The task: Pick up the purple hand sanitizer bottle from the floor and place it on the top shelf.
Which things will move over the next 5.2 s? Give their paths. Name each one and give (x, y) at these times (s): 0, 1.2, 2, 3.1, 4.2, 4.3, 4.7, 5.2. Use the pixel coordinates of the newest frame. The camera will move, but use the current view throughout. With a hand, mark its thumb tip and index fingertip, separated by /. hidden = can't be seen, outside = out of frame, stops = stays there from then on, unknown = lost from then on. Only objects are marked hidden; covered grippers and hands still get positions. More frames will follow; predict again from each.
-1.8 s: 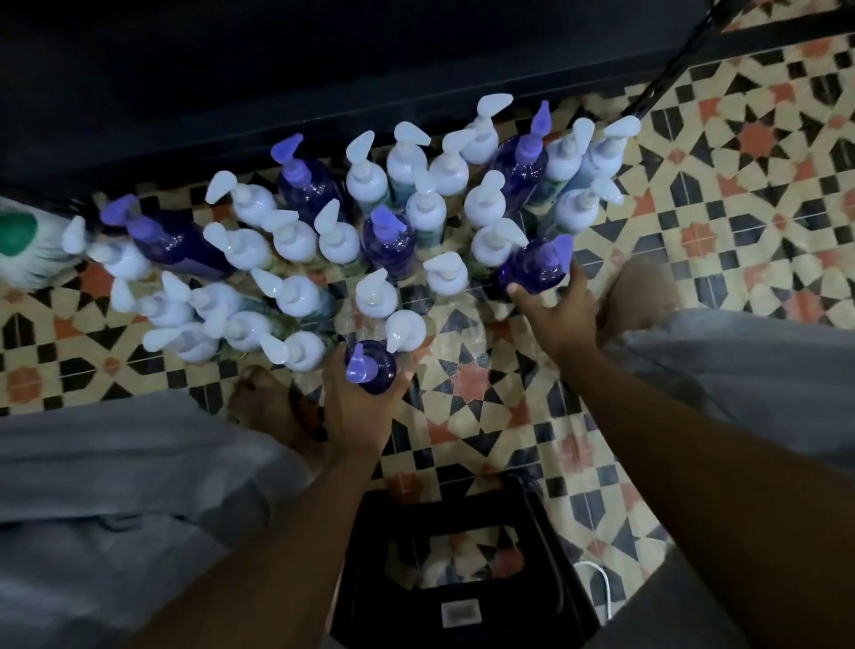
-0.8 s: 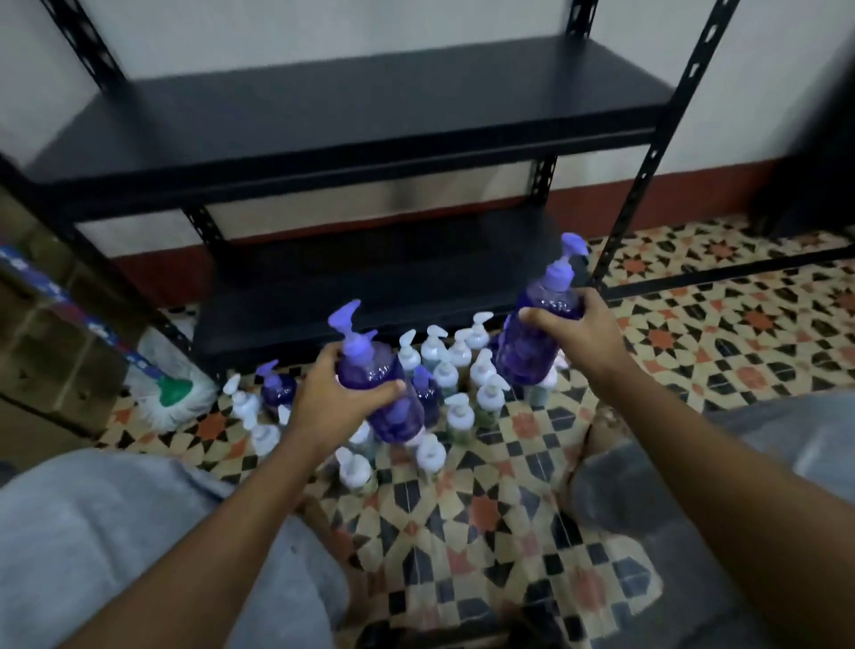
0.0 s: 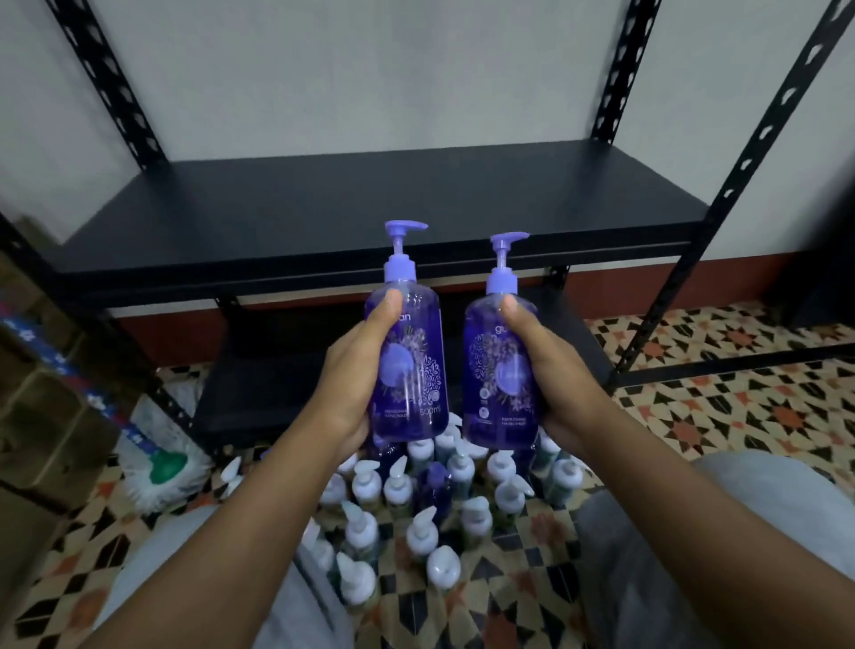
purple pump bottle: (405, 359) (595, 100) (596, 119) (593, 121) (612, 124) (603, 121) (583, 112) (577, 112)
purple pump bottle: (501, 368) (642, 159) (631, 168) (598, 125) stops
left hand: (402, 302)/(424, 322) (590, 143)/(565, 108) (591, 141)/(569, 119) (590, 137)/(566, 124) (591, 195)/(553, 165) (587, 186)/(548, 160) (572, 160)/(538, 145) (571, 156)/(532, 145)
right hand: (501, 308)/(479, 331) (622, 154)/(655, 116) (602, 196)/(654, 158) (582, 153)/(606, 144) (617, 194)/(617, 184) stops

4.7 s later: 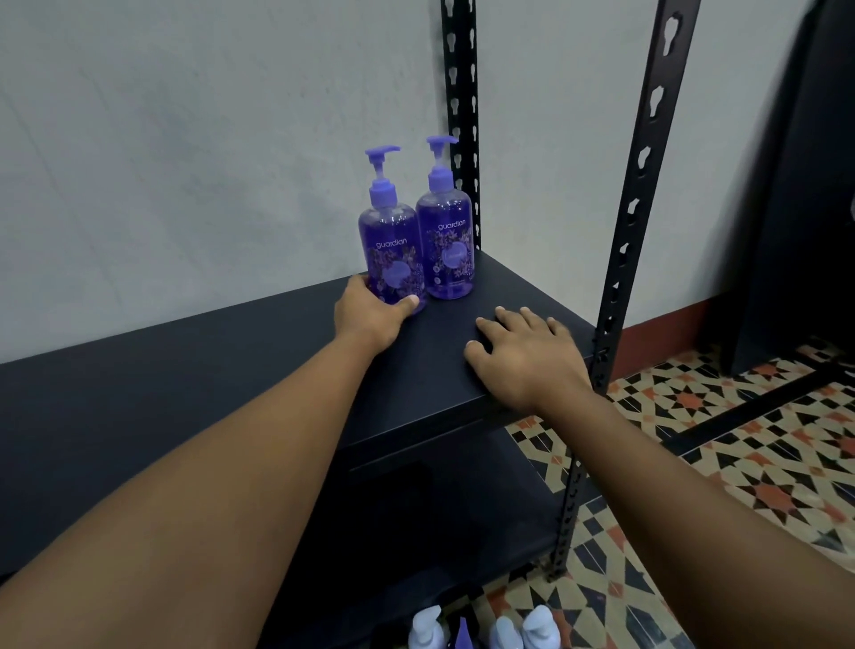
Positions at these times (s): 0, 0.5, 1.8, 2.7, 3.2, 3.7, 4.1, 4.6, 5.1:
purple pump bottle: (462, 636) (462, 636) (462, 636) outside outside outside (461, 621) outside outside
left hand: (417, 295)/(377, 280) (417, 289)/(373, 279) outside outside outside outside outside outside outside
right hand: (474, 337)/(479, 314) (470, 338)/(476, 316) outside outside outside outside outside/(451, 609) outside outside

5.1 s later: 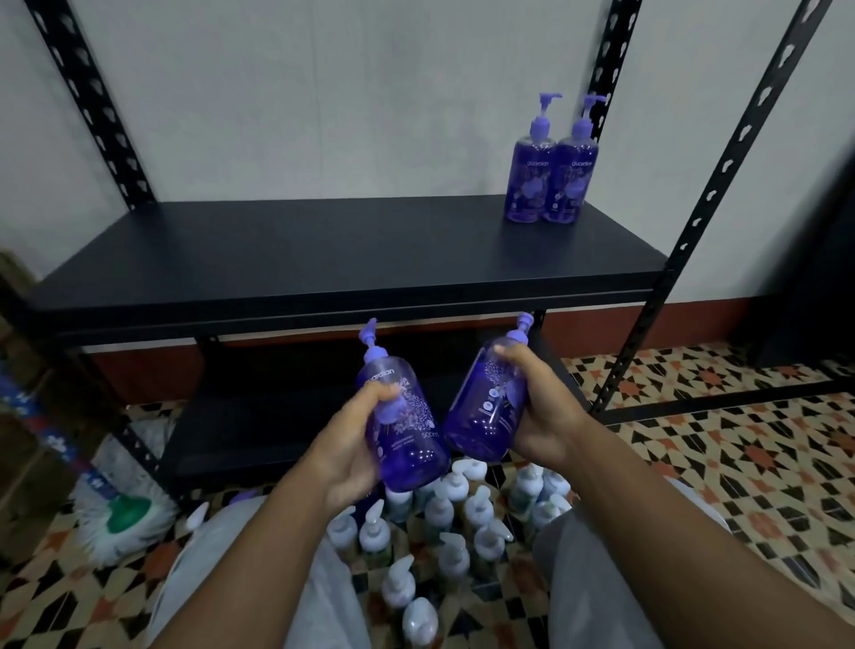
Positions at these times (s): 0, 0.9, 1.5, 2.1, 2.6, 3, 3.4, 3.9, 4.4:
purple pump bottle: (399, 422) (430, 375) (502, 195) (524, 204) (520, 211) (516, 211) (520, 209) (550, 207) (540, 195)
purple pump bottle: (489, 399) (503, 381) (591, 212) (586, 226) (575, 210) (571, 202) stops
left hand: (401, 391)/(414, 395) (444, 357)/(445, 355) (532, 175)/(520, 187) (551, 183)/(540, 192) (547, 190)/(534, 198) (541, 192)/(528, 199) (548, 194)/(532, 194) (582, 215)/(551, 187) (552, 231)/(522, 209)
right hand: (486, 352)/(478, 366) (489, 349)/(480, 361) (578, 196)/(615, 167) (577, 218)/(621, 184) (566, 226)/(603, 203) (561, 219)/(595, 201) (558, 227)/(593, 209) (580, 238)/(596, 230) (583, 238)/(597, 231)

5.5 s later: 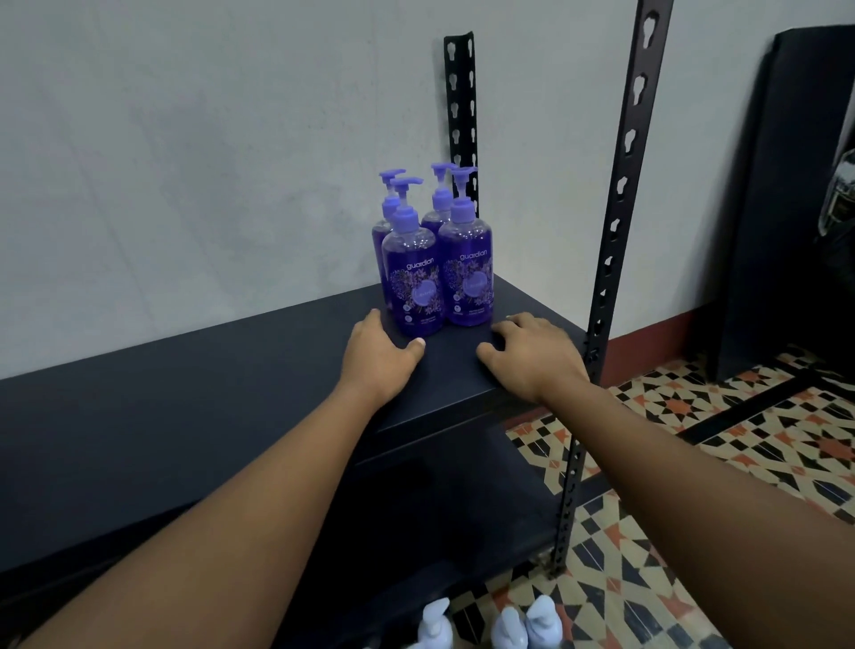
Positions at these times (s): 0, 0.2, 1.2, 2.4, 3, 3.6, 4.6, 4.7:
left hand: (423, 339)/(380, 314) (391, 389)/(371, 365) outside outside outside outside outside outside
right hand: (482, 339)/(494, 329) (462, 383)/(466, 375) outside outside outside outside outside outside

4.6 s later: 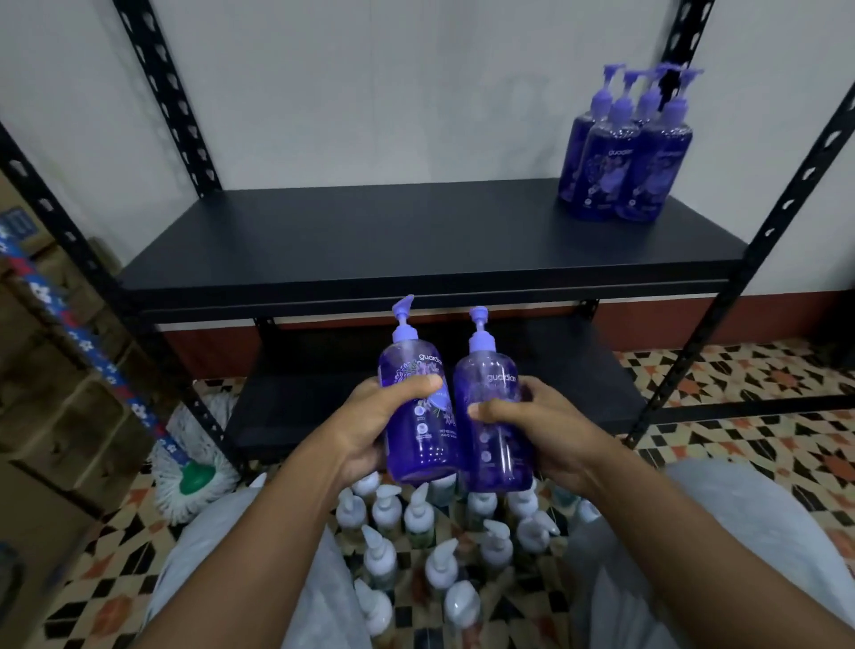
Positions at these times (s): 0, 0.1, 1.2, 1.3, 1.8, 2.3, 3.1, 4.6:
purple pump bottle: (418, 408) (423, 399) (604, 191) (611, 194) (615, 200) (605, 214) (629, 180) (614, 182)
purple pump bottle: (492, 419) (500, 412) (700, 189) (700, 191) (691, 193) (672, 182) stops
left hand: (442, 388)/(441, 385) (445, 376)/(442, 369) (618, 161)/(623, 176) (624, 163)/(632, 178) (625, 169)/(632, 183) (614, 185)/(620, 195) (656, 168)/(633, 158) (616, 219)/(597, 198)
right hand: (467, 421)/(479, 392) (474, 413)/(498, 369) (673, 185)/(720, 152) (672, 190)/(719, 154) (651, 229)/(704, 200) (638, 217)/(679, 197) (641, 232)/(675, 216) (648, 240)/(683, 224)

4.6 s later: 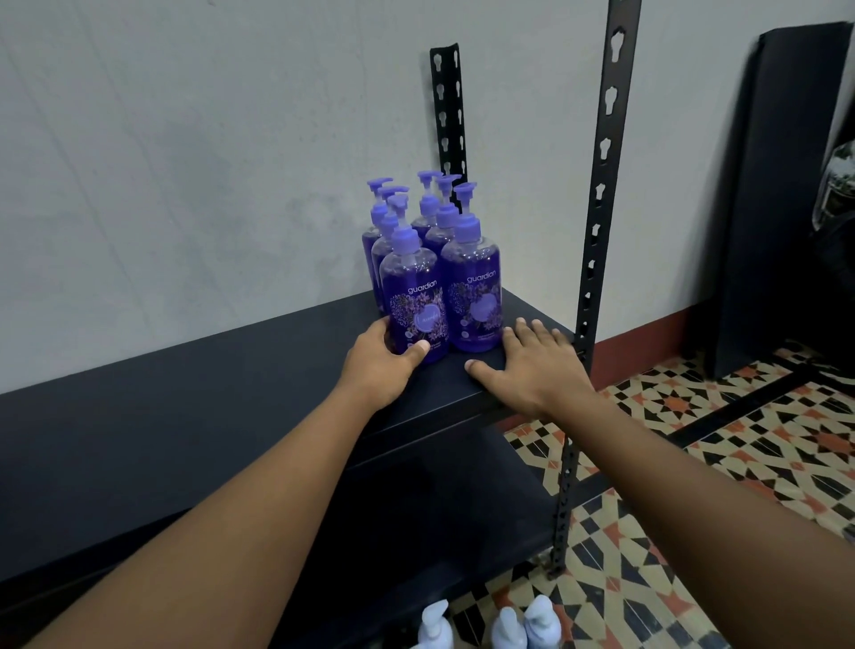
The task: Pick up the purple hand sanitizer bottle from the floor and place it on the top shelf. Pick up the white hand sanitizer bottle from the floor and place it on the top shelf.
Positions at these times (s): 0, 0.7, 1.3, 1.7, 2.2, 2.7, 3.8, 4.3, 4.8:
white pump bottle with green label: hidden outside outside outside outside outside outside (100, 415) (120, 408)
white pump bottle with blue-green label: hidden outside outside outside outside outside (145, 495) (230, 381) (230, 385)
left hand: (429, 343)/(408, 318) (373, 484)/(367, 470) outside outside outside outside outside (96, 395)/(119, 388) (122, 387)/(133, 380)
right hand: (470, 359)/(508, 323) (465, 474)/(489, 433) outside outside outside outside (46, 438)/(122, 444) (172, 393)/(233, 346) (180, 401)/(240, 340)

